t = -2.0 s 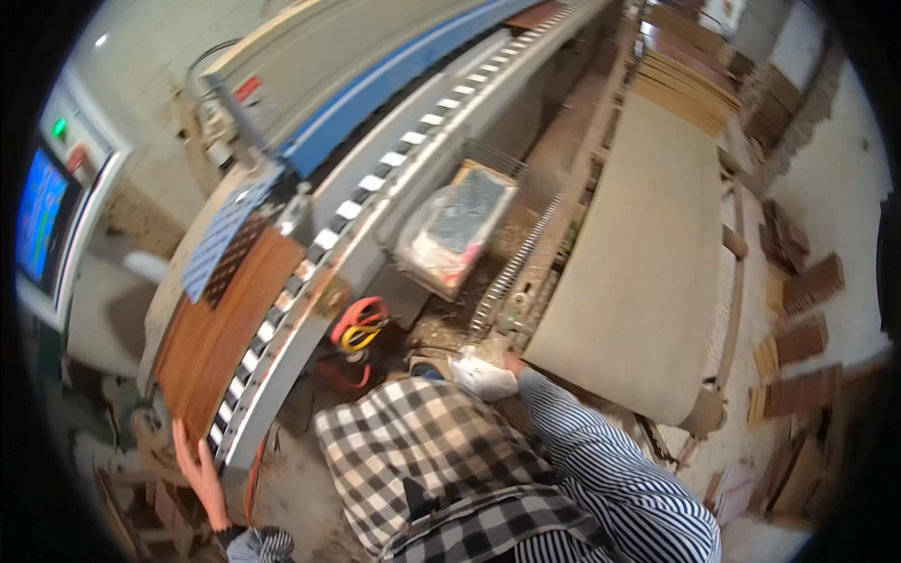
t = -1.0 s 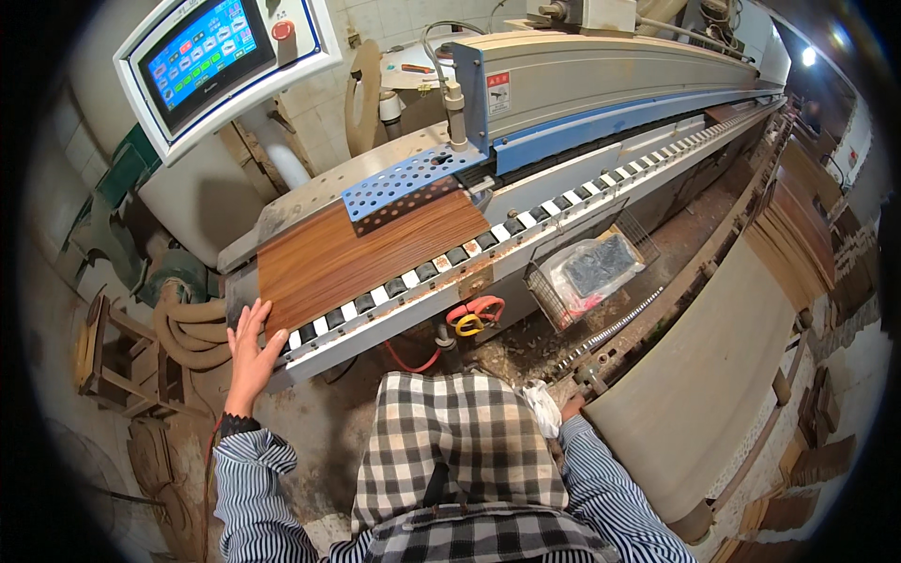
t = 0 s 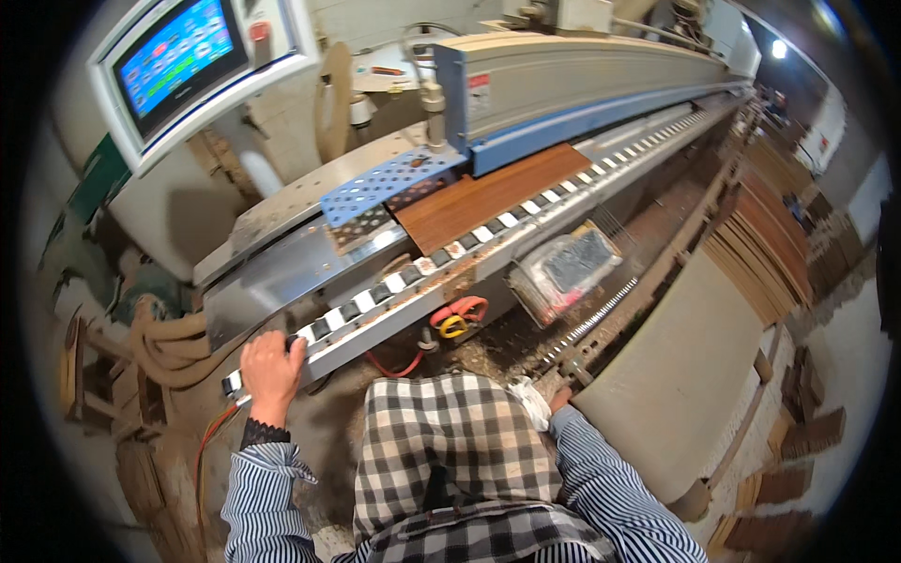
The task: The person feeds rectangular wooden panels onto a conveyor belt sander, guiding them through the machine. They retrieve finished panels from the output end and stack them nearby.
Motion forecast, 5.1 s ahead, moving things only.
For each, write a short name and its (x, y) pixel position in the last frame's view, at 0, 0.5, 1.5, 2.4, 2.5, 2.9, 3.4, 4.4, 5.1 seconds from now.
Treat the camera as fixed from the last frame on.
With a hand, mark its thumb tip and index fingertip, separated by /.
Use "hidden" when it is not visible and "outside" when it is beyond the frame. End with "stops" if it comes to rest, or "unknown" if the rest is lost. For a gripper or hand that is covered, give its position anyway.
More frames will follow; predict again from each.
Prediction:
stack of brown wooden panels: (764, 246) (764, 246) (764, 246) (764, 246) (764, 246) (764, 246) (764, 246) (719, 386) (708, 417)
left hand: (301, 341)/(283, 350) (287, 339)/(270, 349) (285, 339)/(270, 350) (282, 335)/(268, 346) (279, 339)/(266, 350) (278, 337)/(265, 349) (277, 336)/(264, 349) (664, 318)/(650, 324) (656, 371)/(629, 371)
right hand: (551, 386)/(552, 381) (541, 387)/(544, 382) (546, 390)/(544, 386) (547, 392)/(547, 385) (548, 392)/(548, 385) (548, 392)/(549, 386) (548, 392)/(550, 387) (771, 429)/(759, 422) (776, 440)/(759, 430)

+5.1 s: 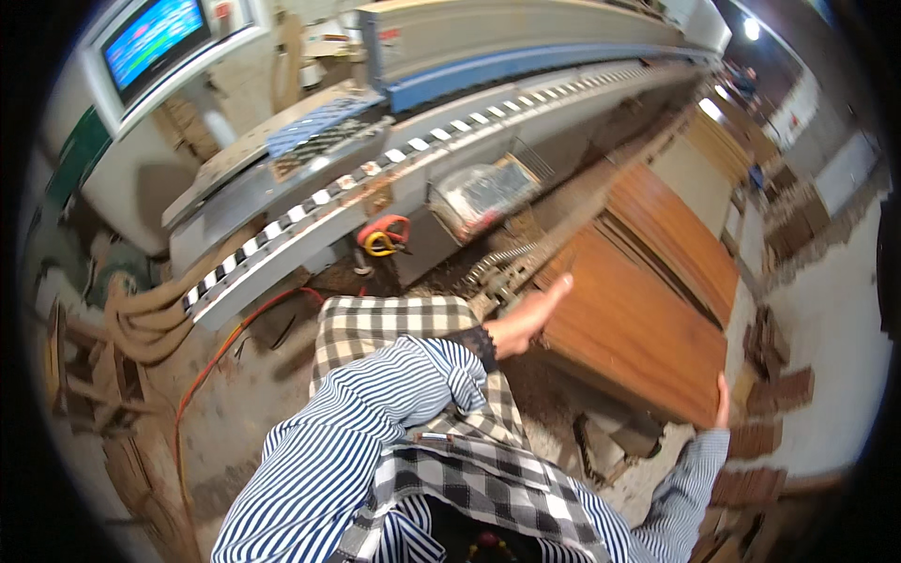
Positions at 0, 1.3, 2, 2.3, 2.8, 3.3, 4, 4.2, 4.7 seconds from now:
stack of brown wooden panels: (633, 331) (388, 347) (360, 358) (360, 358) (385, 357) (370, 360) (241, 395) stops
brown wooden panel: hidden (387, 348) (310, 241) (225, 204) (239, 191) (321, 155) (512, 18) stops
brown wooden panel: hidden hidden (360, 358) (360, 358) (395, 353) (413, 352) (391, 289) (306, 245) (259, 211)
left hand: (569, 278)/(553, 289) (308, 393)/(280, 371) (246, 317)/(222, 287) (229, 273)/(216, 252) (232, 259)/(218, 243) (282, 219)/(266, 203) (237, 277)/(230, 246) (258, 327)/(239, 281) (230, 277)/(212, 255)
right hand: (725, 375)/(707, 366) (527, 346)/(522, 338) (445, 213)/(431, 206) (419, 179)/(417, 173) (506, 343)/(515, 331) (542, 328)/(540, 331) (554, 297)/(536, 289) (488, 240)/(472, 237) (441, 230)/(433, 216)

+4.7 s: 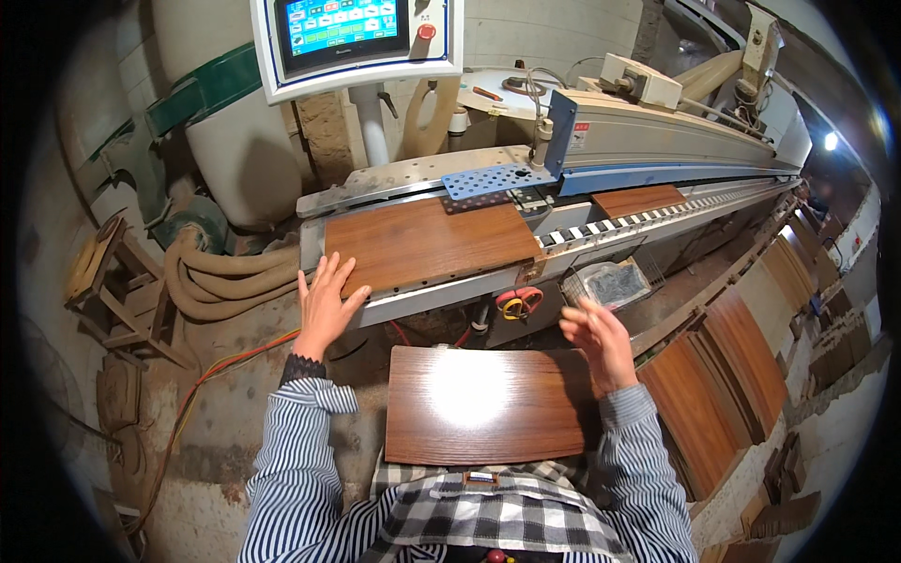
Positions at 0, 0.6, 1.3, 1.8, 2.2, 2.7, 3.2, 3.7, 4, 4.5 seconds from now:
stack of brown wooden panels: (490, 407) (500, 406) (502, 402) (501, 403) (501, 404) (504, 403) (509, 404) (484, 419) (484, 419) (496, 406)
brown wooden panel: (429, 243) (435, 232) (436, 228) (440, 230) (443, 229) (457, 226) (514, 221) (583, 219) stops
brown wooden panel: (490, 407) (502, 405) (504, 401) (503, 402) (502, 403) (501, 403) (505, 400) (500, 318) (438, 271) (432, 230)
brown wooden panel: hidden hidden hidden hidden hidden hidden hidden (484, 419) (484, 419) (496, 406)
left hand: (367, 291)/(350, 262) (376, 273)/(350, 243) (377, 274)/(349, 244) (355, 280)/(342, 254) (353, 278)/(342, 255) (363, 275)/(351, 251) (443, 255)/(428, 226) (378, 314)/(367, 271) (367, 321)/(357, 284) (383, 270)/(364, 244)
right hand: (592, 315)/(581, 300) (606, 417)/(608, 422) (614, 411)/(604, 406) (612, 413)/(603, 408) (611, 413)/(603, 407) (610, 414)/(602, 407) (620, 415)/(610, 399) (622, 361)/(612, 341) (560, 294)/(543, 286) (607, 415)/(621, 395)

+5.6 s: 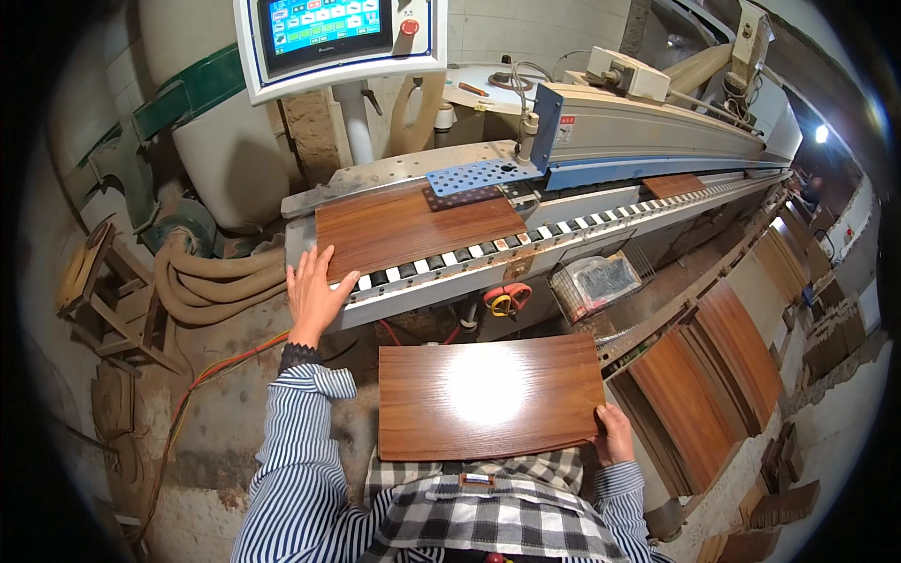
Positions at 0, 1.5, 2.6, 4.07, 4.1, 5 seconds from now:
brown wooden panel: (418, 231) (430, 226) (659, 187) stops
brown wooden panel: (490, 401) (493, 399) (483, 296) (416, 232) stops
brown wooden panel: hidden hidden (478, 413) (495, 393) (492, 393) (487, 396)
left hand: (355, 276)/(328, 248) (353, 274)/(335, 249) (378, 338)/(367, 289) (358, 274)/(328, 248) stops
right hand: (601, 407)/(592, 402) (598, 410)/(589, 402) (605, 337)/(593, 318) (603, 402)/(600, 402) (606, 401)/(597, 399) (596, 405)/(588, 399)

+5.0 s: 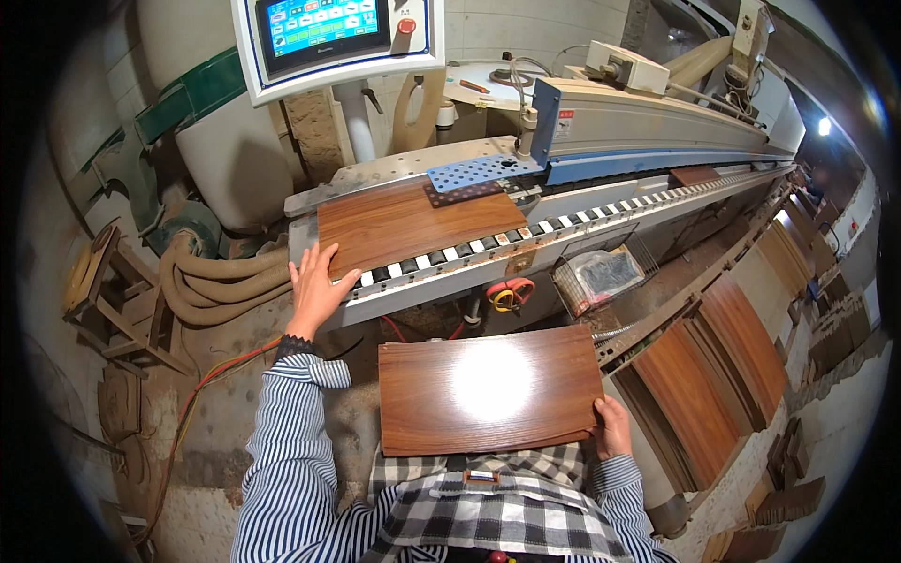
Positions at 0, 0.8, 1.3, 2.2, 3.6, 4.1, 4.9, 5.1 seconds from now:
brown wooden panel: (420, 225) (430, 223) (482, 213) (687, 208) stops
brown wooden panel: (490, 391) (491, 392) (492, 391) (441, 276) (416, 243) stops
left hand: (357, 274)/(332, 247) (351, 272)/(334, 249) (419, 251)/(396, 225) (364, 334)/(354, 296) (432, 219)/(431, 207) (472, 244)/(478, 235) (372, 179)/(379, 165) (364, 184)/(370, 169)
right hand: (599, 400)/(591, 394) (597, 401)/(588, 395) (597, 402)/(589, 394) (561, 285)/(547, 279) (396, 397)/(405, 374) (424, 373)/(437, 360) (433, 417)/(417, 390) (432, 430)/(425, 403)

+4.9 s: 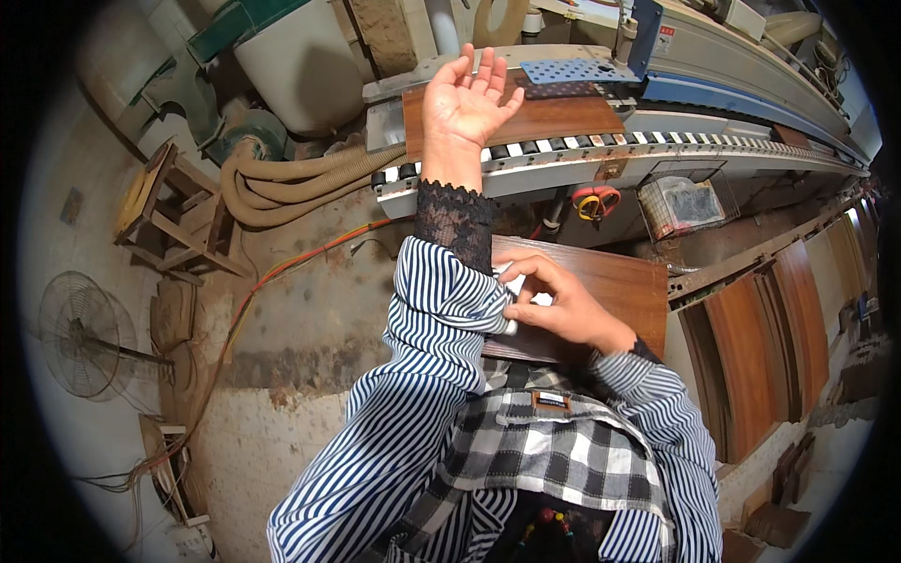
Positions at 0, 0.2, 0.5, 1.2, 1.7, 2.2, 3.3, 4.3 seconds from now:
brown wooden panel: (528, 118) (528, 118) (528, 118) (528, 118) (528, 118) (528, 118) (617, 117) (706, 125)
left hand: (468, 58)/(475, 46) (459, 63)/(465, 51) (456, 83)/(459, 71) (430, 61)/(429, 51) (407, 45)/(408, 35) (501, 81)/(504, 71) (535, 138)/(530, 121) (634, 386)/(652, 362)
right hand: (511, 313)/(500, 281) (508, 327)/(505, 296) (520, 263)/(544, 252) (508, 238)/(522, 226) (471, 363)/(467, 352) (477, 312)/(465, 274) (729, 265)/(720, 250) (761, 195)/(763, 191)

